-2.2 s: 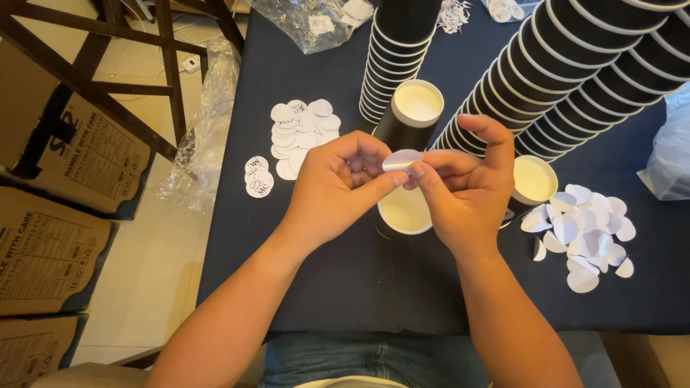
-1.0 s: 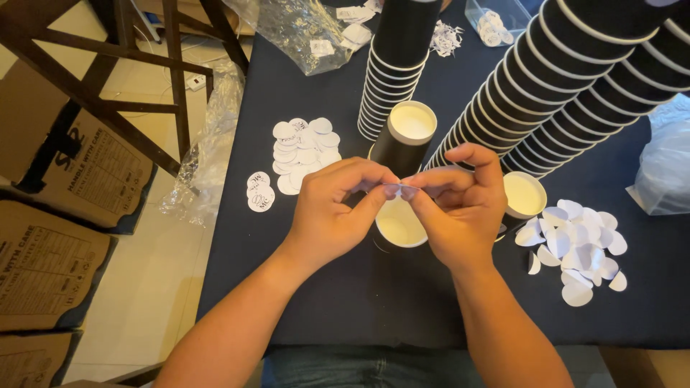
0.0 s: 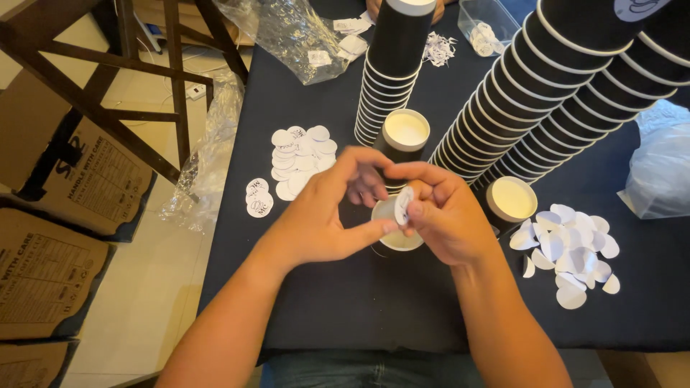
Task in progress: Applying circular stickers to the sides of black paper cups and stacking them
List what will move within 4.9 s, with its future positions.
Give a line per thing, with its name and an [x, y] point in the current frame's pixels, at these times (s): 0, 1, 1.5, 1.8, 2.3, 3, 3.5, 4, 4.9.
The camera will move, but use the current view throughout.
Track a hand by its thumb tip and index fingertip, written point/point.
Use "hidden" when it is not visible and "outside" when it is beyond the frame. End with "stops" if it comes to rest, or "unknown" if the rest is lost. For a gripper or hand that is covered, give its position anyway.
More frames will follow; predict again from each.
black paper cup: [398, 230] [386, 196] [379, 190] [360, 181] [359, 172] [367, 176] stops
round white logo sticker: [404, 206] [457, 248] [456, 242] [418, 224] [410, 197] [393, 198] [389, 195] [390, 192] [382, 199]
left hand: [393, 228]/[387, 169] [350, 177]/[388, 160] [380, 231]/[367, 151] [387, 218]/[378, 145] [374, 186]/[355, 140] [364, 181]/[361, 141] [371, 179]/[359, 138] [394, 186]/[362, 137] [373, 185]/[361, 136]
right hand: [407, 208]/[391, 174] [458, 257]/[460, 243] [455, 253]/[455, 240] [426, 225]/[427, 219] [410, 199]/[419, 198] [396, 199]/[413, 173] [392, 196]/[411, 175] [391, 196]/[414, 174] [399, 205]/[413, 176]

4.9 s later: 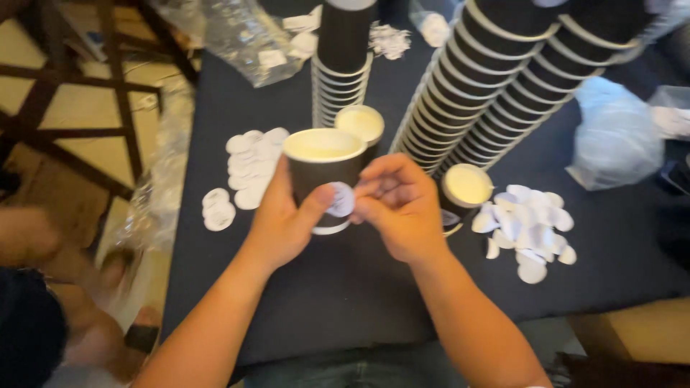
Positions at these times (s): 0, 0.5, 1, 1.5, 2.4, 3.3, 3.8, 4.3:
black paper cup: [325, 179] [327, 178] [347, 181] [358, 203] [355, 203] [505, 162] [458, 193] [460, 190]
round white logo sticker: [337, 199] [336, 190] [354, 199] [364, 221] [365, 231] [499, 189] [476, 203] [458, 215]
white sticker backing paper: hidden [406, 194] [541, 258] hidden hidden hidden hidden hidden
left hand: [327, 186]/[311, 137] [323, 179]/[320, 135] [341, 187]/[334, 136] [345, 213]/[346, 150] [350, 244]/[332, 159] [340, 185]/[299, 133] [269, 198]/[276, 186] [302, 186]/[303, 186]
right hand: [354, 203]/[367, 173] [414, 188]/[416, 177] [535, 223]/[523, 221] [383, 207]/[367, 153] [377, 224]/[379, 167] [510, 150]/[539, 114] [431, 205]/[451, 165] [333, 194]/[331, 174]

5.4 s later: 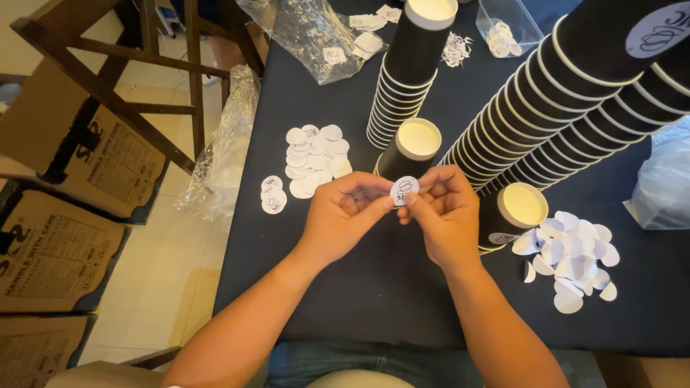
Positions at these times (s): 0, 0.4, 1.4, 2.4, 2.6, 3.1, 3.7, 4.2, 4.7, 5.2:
round white logo sticker: [404, 191] [402, 189] [396, 191] [394, 192] [393, 192] [393, 193] [391, 194] stops
left hand: [395, 200]/[395, 183] [396, 202]/[400, 193] [389, 206]/[393, 201] [387, 206]/[392, 201] [386, 205]/[393, 201] [388, 206]/[393, 202] [387, 206]/[393, 203] stops
right hand: [409, 194]/[421, 183] [400, 191]/[410, 188] [395, 204]/[398, 201] [395, 209]/[400, 206] [395, 208]/[398, 205] [395, 207]/[397, 204] [397, 207]/[396, 206] [394, 209]/[397, 207] [390, 210]/[395, 207] [393, 209]/[393, 210]

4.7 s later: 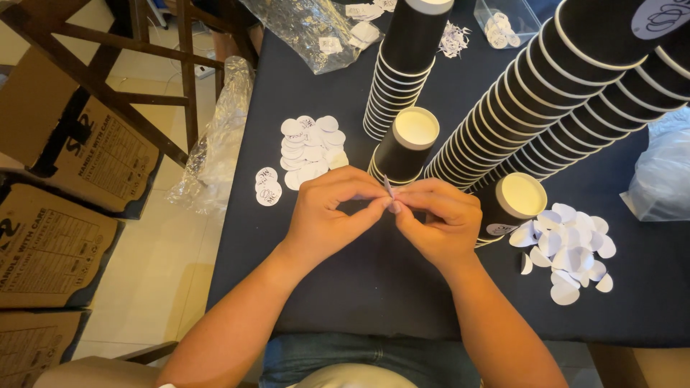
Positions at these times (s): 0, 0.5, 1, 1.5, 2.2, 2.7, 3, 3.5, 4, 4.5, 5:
round white logo sticker: [389, 188] [389, 189] [389, 191] [390, 193] [389, 195] [389, 195] [389, 196] [389, 196] [389, 196] [389, 197] [363, 196]
left hand: [388, 199]/[389, 196] [388, 198]/[388, 198] [388, 199]/[388, 196] [389, 200]/[389, 197] [388, 202]/[388, 199] [387, 202]/[387, 200] [388, 202]/[387, 199] [388, 202]/[388, 200] [388, 202]/[388, 201] [388, 202]/[388, 199] [360, 203]/[362, 200]
right hand: [388, 200]/[393, 198] [391, 199]/[391, 201] [394, 200]/[389, 198] [395, 202]/[393, 201] [393, 203]/[392, 204] [394, 204]/[393, 205] [394, 204]/[392, 204] [395, 204]/[393, 206] [395, 204]/[394, 205] [394, 203]/[392, 204] [368, 203]/[366, 202]

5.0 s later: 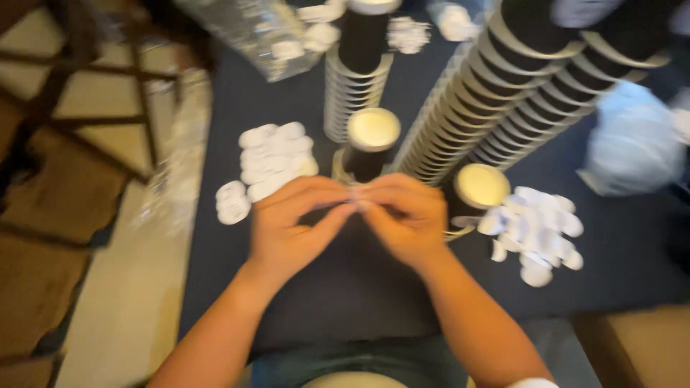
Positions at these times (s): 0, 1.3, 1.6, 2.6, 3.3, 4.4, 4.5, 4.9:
round white logo sticker: [355, 194] [380, 179] stops
left hand: [352, 201]/[353, 198] [376, 191]/[377, 188] stops
right hand: [360, 201]/[358, 200] [383, 193]/[381, 192] stops

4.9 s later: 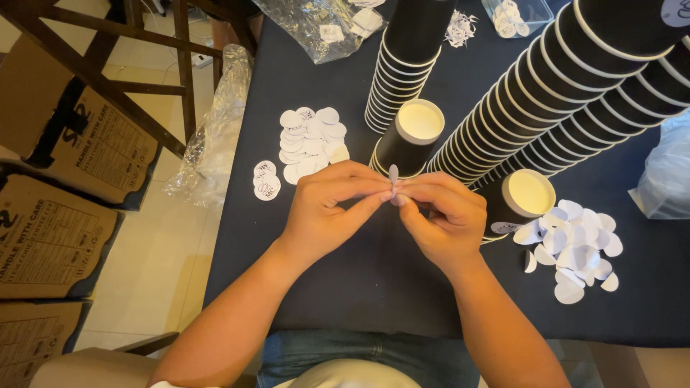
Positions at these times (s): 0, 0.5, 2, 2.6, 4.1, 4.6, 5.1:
black paper cup: [411, 137] [411, 137] [411, 137] [411, 137] [411, 137] [400, 149] [395, 164]
round white logo sticker: [394, 178] [395, 179] [390, 182] [389, 181] [354, 151] [374, 197] [405, 229]
left hand: [387, 192]/[393, 188] [388, 195]/[397, 190] [383, 185]/[379, 180] [384, 182]/[381, 163] [348, 151]/[354, 150] [393, 193]/[355, 127] [404, 221]/[377, 137]
right hand: [396, 191]/[397, 191] [395, 193]/[400, 192] [394, 193]/[411, 158] [394, 187]/[422, 146] [398, 162]/[432, 144] [373, 155]/[410, 116] [365, 175]/[387, 136]

